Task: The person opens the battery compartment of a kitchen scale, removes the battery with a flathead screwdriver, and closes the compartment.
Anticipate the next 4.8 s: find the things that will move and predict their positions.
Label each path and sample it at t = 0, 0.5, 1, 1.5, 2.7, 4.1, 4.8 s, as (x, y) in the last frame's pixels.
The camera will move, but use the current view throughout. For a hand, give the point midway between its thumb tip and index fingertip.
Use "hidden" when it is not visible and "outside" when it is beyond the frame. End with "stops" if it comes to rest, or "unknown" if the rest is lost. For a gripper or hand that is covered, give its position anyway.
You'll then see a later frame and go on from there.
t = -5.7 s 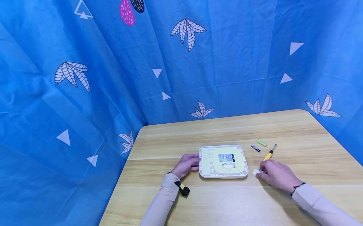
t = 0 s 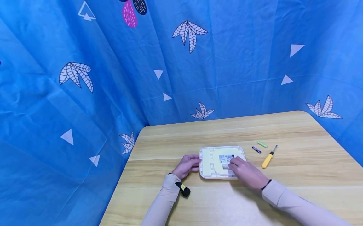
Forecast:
right hand: (230, 169) (231, 168) (231, 170) (231, 170) (234, 161) (243, 159) (244, 157)

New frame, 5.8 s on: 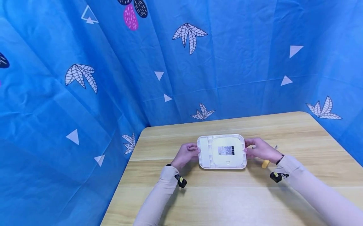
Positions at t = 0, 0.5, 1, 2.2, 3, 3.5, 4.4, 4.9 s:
white and yellow kitchen scale: (222, 152) (220, 148) (220, 147) (220, 148) (221, 155) (221, 158) (221, 161) (221, 161)
left hand: (198, 150) (197, 148) (198, 149) (194, 149) (197, 155) (200, 157) (200, 155) (198, 149)
right hand: (241, 147) (240, 145) (241, 146) (240, 147) (241, 155) (240, 160) (239, 162) (242, 166)

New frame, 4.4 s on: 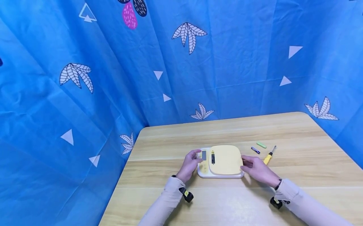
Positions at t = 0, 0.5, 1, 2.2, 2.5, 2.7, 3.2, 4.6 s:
left hand: (200, 156) (197, 150) (202, 149) (198, 159) (200, 164) (203, 167) (210, 171) unknown
right hand: (239, 163) (242, 166) (239, 169) (237, 159) (237, 155) (237, 154) (233, 149) unknown

